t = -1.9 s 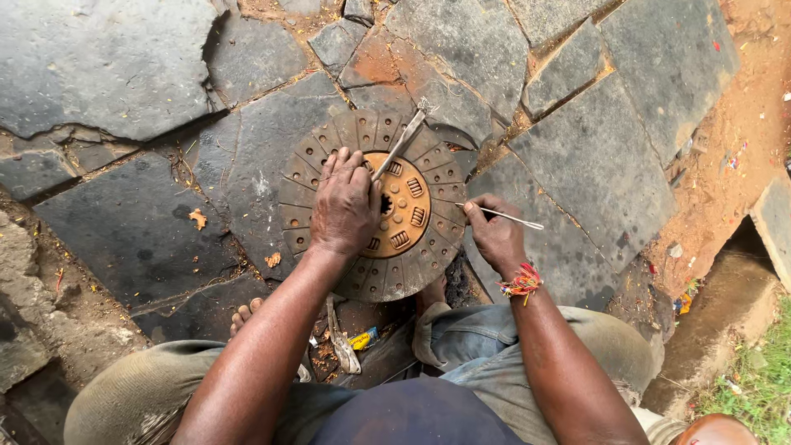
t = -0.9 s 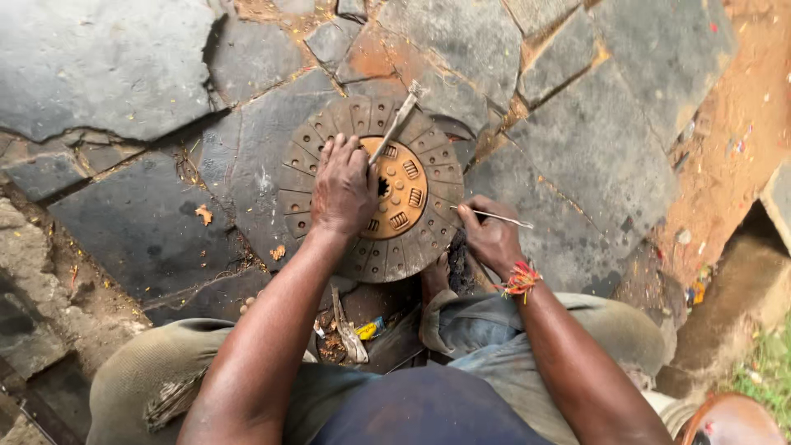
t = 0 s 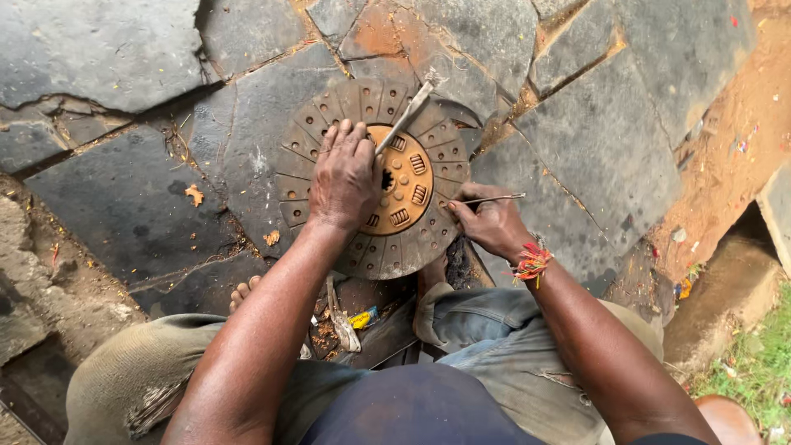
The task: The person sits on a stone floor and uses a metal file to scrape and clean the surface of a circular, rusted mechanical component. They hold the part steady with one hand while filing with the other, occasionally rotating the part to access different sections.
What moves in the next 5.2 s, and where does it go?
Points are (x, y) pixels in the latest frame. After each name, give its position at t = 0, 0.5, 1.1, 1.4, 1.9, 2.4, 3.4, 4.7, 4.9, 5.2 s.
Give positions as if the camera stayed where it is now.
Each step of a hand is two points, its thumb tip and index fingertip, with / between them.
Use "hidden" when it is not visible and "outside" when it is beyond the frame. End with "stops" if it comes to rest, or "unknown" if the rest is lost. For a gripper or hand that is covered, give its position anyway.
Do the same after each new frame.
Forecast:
thin metal file: (483, 199) (481, 204) (480, 202) (484, 195) (472, 199) (478, 243) (489, 233) (490, 233) (472, 237) (488, 233)
right hand: (452, 205)/(457, 208) (446, 201)/(453, 209) (447, 201)/(451, 210) (450, 198)/(455, 204) (446, 195)/(450, 197) (446, 237)/(449, 235) (451, 234)/(451, 241) (448, 231)/(446, 240) (444, 236)/(452, 235) (447, 224)/(446, 235)

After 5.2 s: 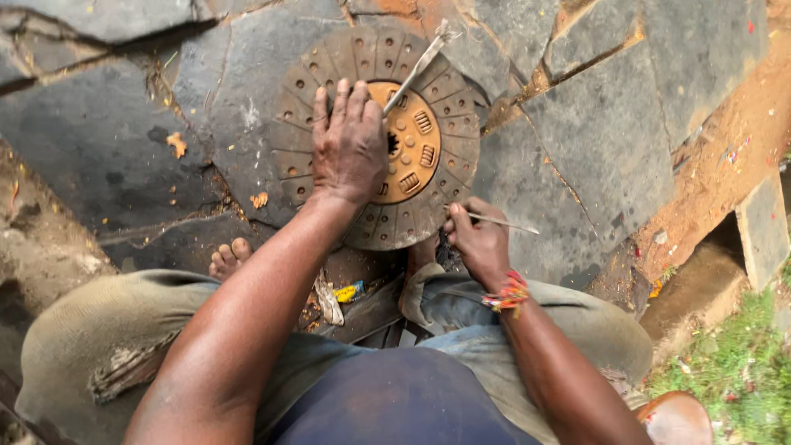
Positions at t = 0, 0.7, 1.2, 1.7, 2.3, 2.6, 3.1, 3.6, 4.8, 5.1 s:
thin metal file: (492, 220) (481, 208) (493, 210) (483, 219) (484, 229) (479, 242) (477, 241) (484, 232) (485, 214) (475, 216)
left hand: (379, 123)/(371, 116) (380, 122)/(368, 114) (378, 117)/(369, 111) (381, 119)/(372, 112) (384, 118)/(374, 113) (383, 120)/(375, 109) (386, 120)/(375, 110) (382, 120)/(373, 108) (385, 122)/(376, 99) (385, 120)/(377, 95)
right hand: (450, 206)/(448, 217) (451, 211)/(451, 223) (456, 211)/(454, 217) (457, 213)/(460, 214) (453, 217)/(455, 219) (449, 215)/(453, 218) (451, 219)/(454, 222) (450, 217)/(456, 217) (461, 201)/(461, 205) (456, 204)/(462, 206)

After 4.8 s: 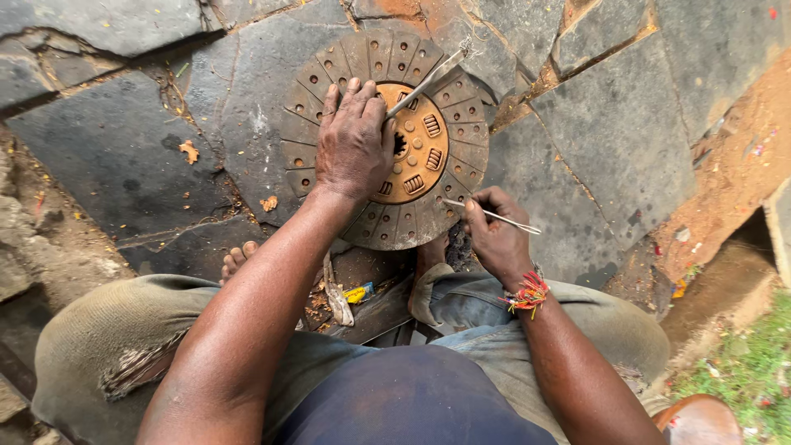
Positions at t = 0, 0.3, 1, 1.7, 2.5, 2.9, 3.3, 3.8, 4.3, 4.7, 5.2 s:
thin metal file: (492, 215) (480, 217) (470, 221) (482, 211) (465, 226) (473, 221) (474, 233) (443, 245) (440, 238) (447, 265) (470, 277)
right hand: (467, 202)/(468, 206) (460, 205)/(467, 207) (452, 212)/(451, 212) (459, 200)/(460, 201) (447, 206)/(447, 203) (450, 208)/(450, 206) (451, 216)/(451, 211) (427, 218)/(431, 220) (424, 219)/(430, 224) (428, 237)/(433, 238) (450, 263)/(450, 259)

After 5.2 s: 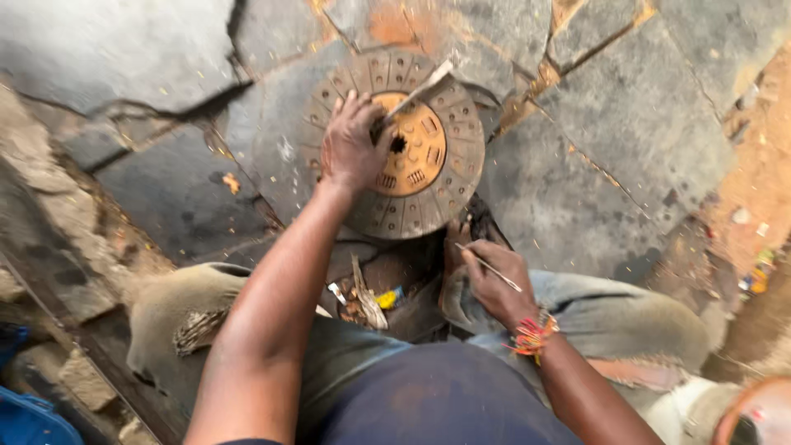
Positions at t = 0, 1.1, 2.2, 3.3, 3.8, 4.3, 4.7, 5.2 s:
round clutch disc with rusty hub: (394, 143) (406, 127) (401, 126) (405, 127) (403, 127) (400, 135) (402, 136) (404, 144)
thin metal file: (488, 267) (462, 237) (436, 231) (466, 226) (441, 195) (440, 231) (441, 210) (444, 236)
metal lever with ring end: (418, 93) (419, 82) (416, 82) (424, 87) (426, 91) (426, 101) (430, 100) (431, 110)
left hand: (392, 133)/(382, 113) (404, 204)/(414, 203) (407, 207)/(419, 205) (397, 199)/(408, 198) (406, 203)/(417, 208) stops
right hand: (466, 255)/(467, 252) (466, 241)/(460, 222) (436, 228)/(432, 221) (468, 229)/(467, 209) (443, 202)/(438, 193) (440, 215)/(442, 210) (439, 214)/(440, 205) (442, 227)/(444, 219)

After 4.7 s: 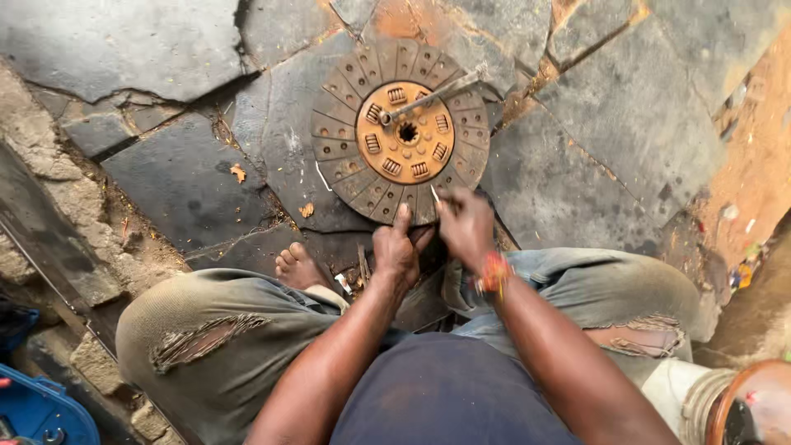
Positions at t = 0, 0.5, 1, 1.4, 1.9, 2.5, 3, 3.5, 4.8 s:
thin metal file: (441, 205) (443, 230) (460, 233) (453, 216) (442, 199) (437, 195) (466, 239) (456, 210) (439, 188)
metal lever with ring end: (431, 96) (432, 106) (426, 93) (431, 93) (433, 100) (437, 105) (439, 102) (430, 101) (446, 108)
right hand: (439, 209)/(439, 200) (441, 222)/(444, 214) (461, 239)/(459, 227) (453, 221)/(451, 208) (443, 205)/(444, 197) (439, 200)/(442, 195) (463, 242)/(462, 227) (458, 218)/(455, 202) (441, 199)/(443, 194)

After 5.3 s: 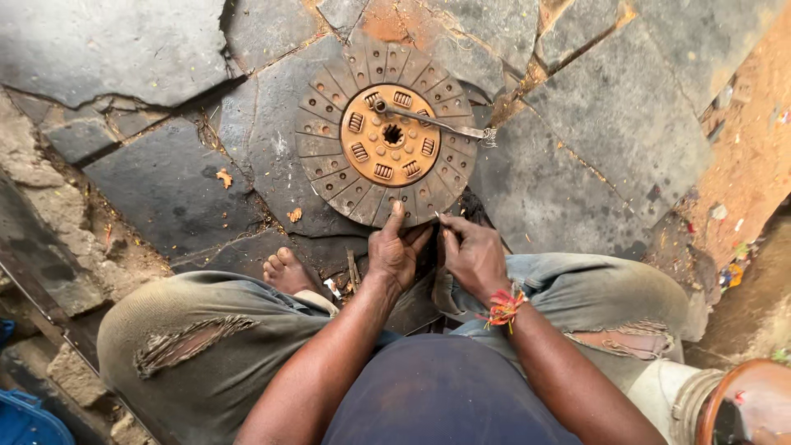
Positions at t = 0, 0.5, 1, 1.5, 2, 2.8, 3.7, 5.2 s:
thin metal file: (444, 224) (436, 223) (432, 203) (433, 215) (454, 219) (430, 198) stops
metal lever with ring end: (433, 121) (434, 126) (436, 125) (436, 134) (446, 130) (437, 137) (434, 138) (434, 152)
left hand: (396, 204)/(410, 203) (390, 206)/(402, 204) (388, 205)/(400, 205) (388, 215)/(401, 215) (373, 197)/(390, 209) (394, 211)/(408, 213) (391, 208)/(400, 207) (384, 205)/(396, 204)
right hand: (448, 227)/(445, 214) (439, 219)/(436, 208) (436, 216)/(436, 208) (435, 215)/(436, 205) (461, 233)/(458, 213) (432, 206)/(434, 191) (430, 203)/(430, 191) (428, 208)/(427, 200)

